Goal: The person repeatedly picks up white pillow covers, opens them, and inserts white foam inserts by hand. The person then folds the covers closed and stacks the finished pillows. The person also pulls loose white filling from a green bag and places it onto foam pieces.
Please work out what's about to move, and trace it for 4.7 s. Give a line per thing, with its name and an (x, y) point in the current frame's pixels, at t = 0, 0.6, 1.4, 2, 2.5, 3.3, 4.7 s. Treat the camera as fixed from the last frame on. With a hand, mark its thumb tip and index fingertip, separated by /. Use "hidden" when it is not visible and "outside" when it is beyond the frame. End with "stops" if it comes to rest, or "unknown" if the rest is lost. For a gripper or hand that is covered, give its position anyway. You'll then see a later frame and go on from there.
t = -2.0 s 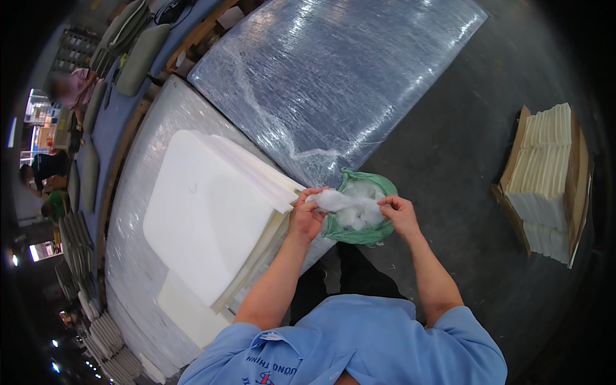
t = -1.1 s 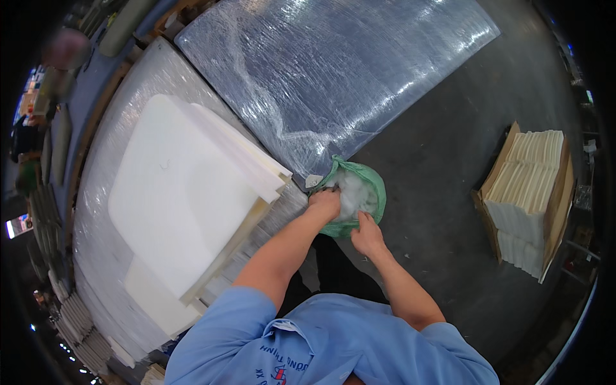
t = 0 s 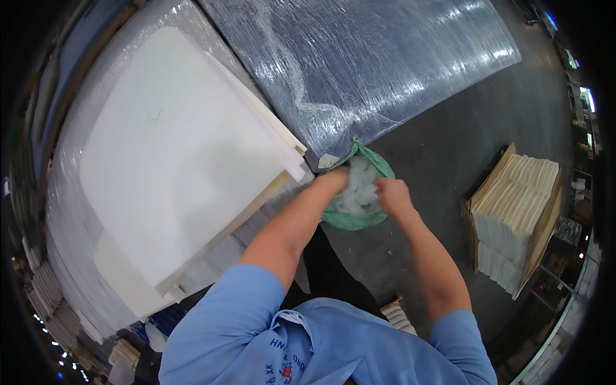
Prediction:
left hand: (337, 181)/(343, 170) (345, 228)/(353, 212) (343, 240)/(342, 240) (342, 239)/(345, 237) (339, 244)/(339, 246) (338, 241)/(339, 239) (361, 176)/(360, 166)
right hand: (380, 189)/(377, 184) (347, 197)/(343, 178) (346, 173)/(348, 159) (357, 174)/(357, 160) (343, 215)/(341, 215) (344, 203)/(341, 191) (370, 189)/(359, 179)

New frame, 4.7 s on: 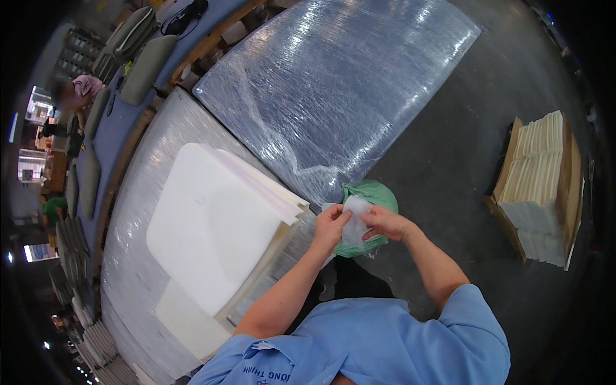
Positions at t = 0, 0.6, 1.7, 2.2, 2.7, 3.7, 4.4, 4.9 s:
clump of white fiber filling: (355, 218) (343, 219) (351, 239) (336, 237) (296, 283) (236, 362) (205, 347) (189, 341)
left hand: (352, 212)/(352, 205) (329, 210)/(332, 206) (352, 225)/(352, 226) (327, 232)/(331, 234) (286, 283)/(294, 276) (225, 361)/(234, 359) (205, 354)/(205, 344) (182, 338)/(188, 333)
right hand: (360, 220)/(353, 215) (352, 223)/(348, 214) (362, 219)/(357, 215) (354, 221)/(349, 223) (309, 259)/(310, 259) (238, 359)/(236, 353) (195, 333)/(197, 331) (179, 333)/(185, 330)

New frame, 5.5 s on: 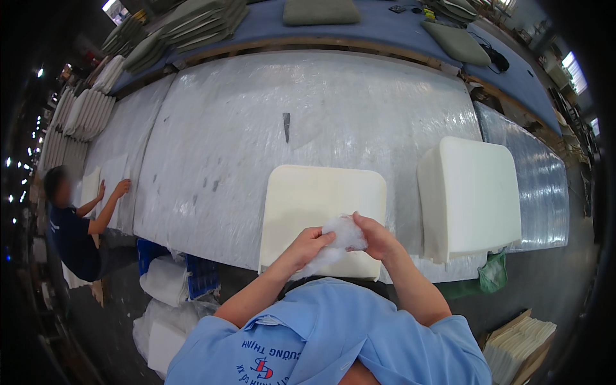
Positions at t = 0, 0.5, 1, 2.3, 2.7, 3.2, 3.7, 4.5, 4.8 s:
clump of white fiber filling: (336, 242) (332, 241) (321, 238) (322, 264) (317, 248) (307, 232) (310, 220) (293, 194) (299, 186)
left hand: (335, 234)/(340, 238) (332, 232)/(337, 238) (316, 228)/(326, 237) (327, 249)/(335, 243) (313, 233)/(323, 225) (302, 229)/(301, 211) (299, 232)/(291, 211) (289, 203)/(292, 203) (291, 183)/(295, 181)
right hand: (350, 218)/(349, 221) (347, 214)/(342, 217) (348, 223)/(345, 226) (378, 206)/(376, 199) (333, 238)/(334, 242) (333, 222)/(331, 227) (319, 214)/(320, 218) (293, 179)/(300, 176) (298, 173)/(304, 165)

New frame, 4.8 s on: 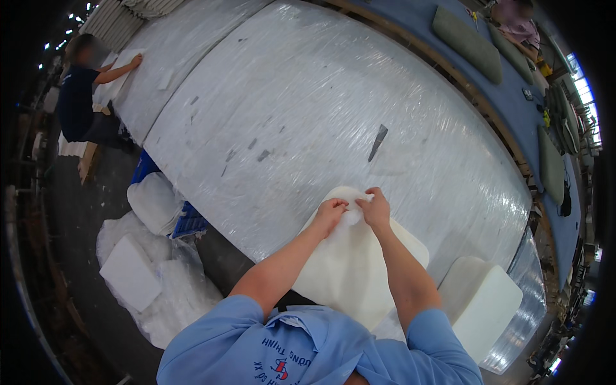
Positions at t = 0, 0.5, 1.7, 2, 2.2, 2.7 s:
right hand: (359, 200)/(368, 195) (365, 203)/(360, 205) (352, 189)/(351, 199) (365, 181)/(364, 188) (346, 185)/(351, 188) (363, 176)/(368, 182)

